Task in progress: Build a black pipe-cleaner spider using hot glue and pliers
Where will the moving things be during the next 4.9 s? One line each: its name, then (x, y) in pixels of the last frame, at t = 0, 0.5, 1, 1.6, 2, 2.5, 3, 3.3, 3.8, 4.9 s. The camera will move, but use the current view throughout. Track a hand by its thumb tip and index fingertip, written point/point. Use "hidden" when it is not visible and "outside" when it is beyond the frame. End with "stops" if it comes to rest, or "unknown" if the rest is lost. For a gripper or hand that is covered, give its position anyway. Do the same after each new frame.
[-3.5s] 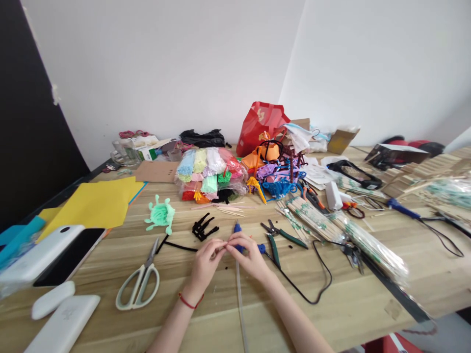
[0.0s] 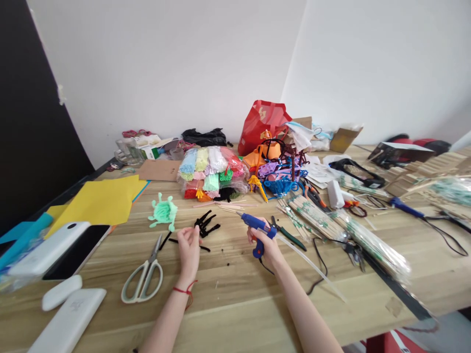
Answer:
blue hot glue gun: (258, 227) (249, 231) (246, 233) (248, 231) (249, 231) (251, 228) (251, 228) (250, 231) (246, 238) (244, 240)
black pipe-cleaner spider: (205, 225) (212, 225) (220, 226) (227, 230) (227, 230) (230, 234) (231, 234) (229, 233) (225, 228) (224, 227)
left hand: (199, 228)/(193, 229) (210, 230)/(206, 223) (217, 233)/(213, 223) (222, 238)/(218, 224) (222, 237)/(218, 224) (226, 242)/(222, 230) (228, 243)/(223, 231) (227, 241)/(221, 231) (224, 238)/(218, 227) (224, 238)/(217, 226)
right hand: (253, 230)/(253, 226) (245, 235)/(244, 220) (240, 238)/(239, 222) (237, 240)/(243, 219) (239, 240)/(243, 219) (242, 234)/(247, 215) (243, 234)/(248, 215) (243, 234)/(246, 217) (244, 237)/(238, 227) (243, 238)/(236, 230)

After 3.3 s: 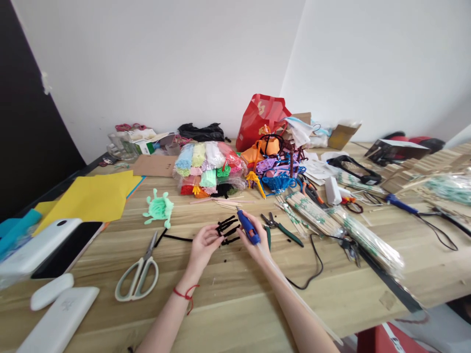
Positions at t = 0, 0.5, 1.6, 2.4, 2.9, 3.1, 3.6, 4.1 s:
blue hot glue gun: (248, 227) (244, 235) stops
right hand: (240, 231)/(244, 213) (242, 233)/(236, 223) stops

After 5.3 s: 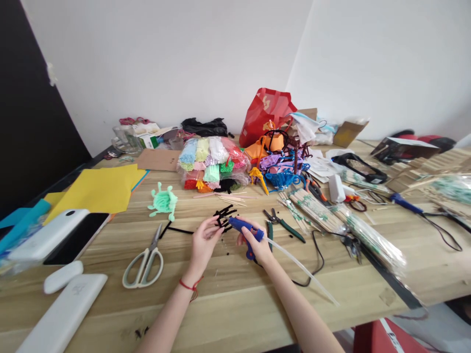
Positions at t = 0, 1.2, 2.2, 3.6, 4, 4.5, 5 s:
black pipe-cleaner spider: (224, 217) (207, 210) (221, 220) stops
long black pipe cleaner: (184, 231) (184, 231) (193, 233) (228, 239) (230, 242) (235, 234) (236, 232)
left hand: (223, 229)/(218, 218) (204, 220)/(196, 211) (202, 234)/(199, 230) (228, 237)/(223, 236) (229, 239)/(228, 238) (236, 253)/(231, 240) (237, 250)/(234, 248)
right hand: (242, 229)/(237, 220) (250, 226)/(249, 210) (250, 223)/(248, 217) (230, 246)/(230, 245) (229, 251)/(230, 250) (233, 241)/(235, 243) (235, 243)/(238, 245)

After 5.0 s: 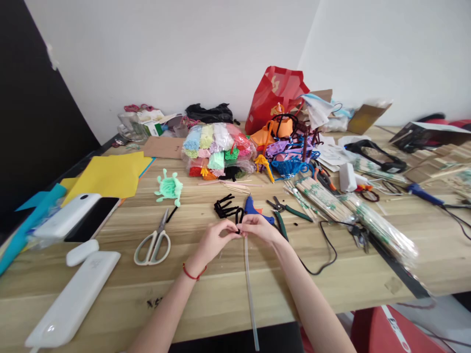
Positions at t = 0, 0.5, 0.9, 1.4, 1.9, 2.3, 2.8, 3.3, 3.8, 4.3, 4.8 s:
long black pipe cleaner: (239, 218) (240, 226) (242, 232) (242, 245) (240, 229) (242, 232) (242, 236) (246, 235) (239, 229) (238, 227) (230, 230)
left hand: (240, 235)/(237, 233) (241, 242)/(232, 229) (240, 251)/(235, 234) (241, 260)/(235, 241) (237, 246)/(234, 231) (239, 249)/(236, 233) (239, 251)/(238, 235) (242, 252)/(236, 237) (241, 245)/(233, 231) (238, 242)/(238, 230) (234, 224)/(233, 228)
right hand: (238, 228)/(241, 230) (239, 224)/(240, 227) (238, 249)/(233, 241) (247, 243)/(245, 240) (238, 236)/(237, 232) (244, 232)/(243, 228) (245, 231)/(248, 229) (259, 209)/(261, 215) (244, 222)/(244, 220) (242, 217)/(245, 220) (237, 220)/(239, 223)

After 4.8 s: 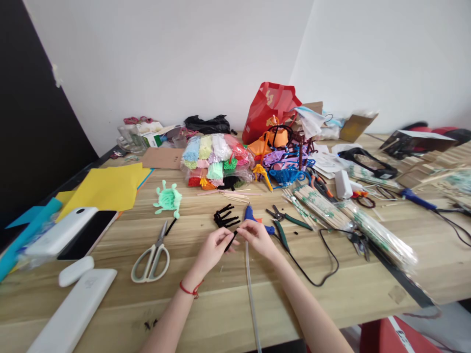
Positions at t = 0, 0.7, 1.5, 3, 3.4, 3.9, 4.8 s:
long black pipe cleaner: (231, 241) (237, 238) (224, 235) (225, 228) (223, 225) (223, 223) (212, 221)
green-handled pliers: (283, 221) (283, 221) (281, 220) (236, 242) (238, 241) (238, 236) (284, 219)
left hand: (236, 235)/(234, 239) (233, 235)/(232, 237) (227, 228)/(226, 232) (222, 228)/(222, 232) (221, 226)/(222, 229) (221, 226)/(220, 231) (212, 220)/(215, 217)
right hand: (239, 231)/(240, 233) (238, 237)/(239, 239) (278, 233)/(291, 218) (244, 250)/(232, 248) (242, 245)/(227, 244) (243, 240)/(229, 240) (277, 219)/(289, 213)

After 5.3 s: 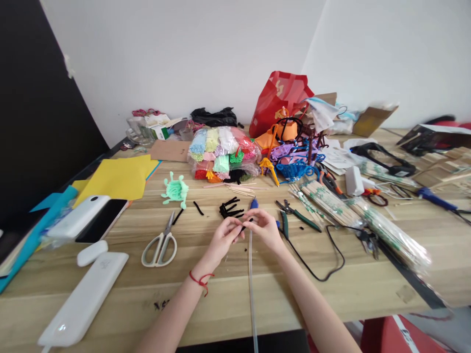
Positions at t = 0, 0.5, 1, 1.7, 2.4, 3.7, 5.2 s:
long black pipe cleaner: (240, 230) (242, 222) (243, 221) (242, 225) (244, 229) (236, 226) (237, 223)
left hand: (244, 227)/(241, 227) (239, 224)/(237, 224) (238, 225)/(238, 225) (241, 232)/(238, 219) (242, 240)/(241, 216) (233, 222)/(235, 232) (237, 225)/(237, 227)
right hand: (245, 223)/(246, 219) (248, 221)/(249, 217) (248, 216)/(247, 218) (244, 222)/(246, 225) (244, 225)/(245, 223) (242, 230)/(242, 227) (283, 223)/(299, 214)

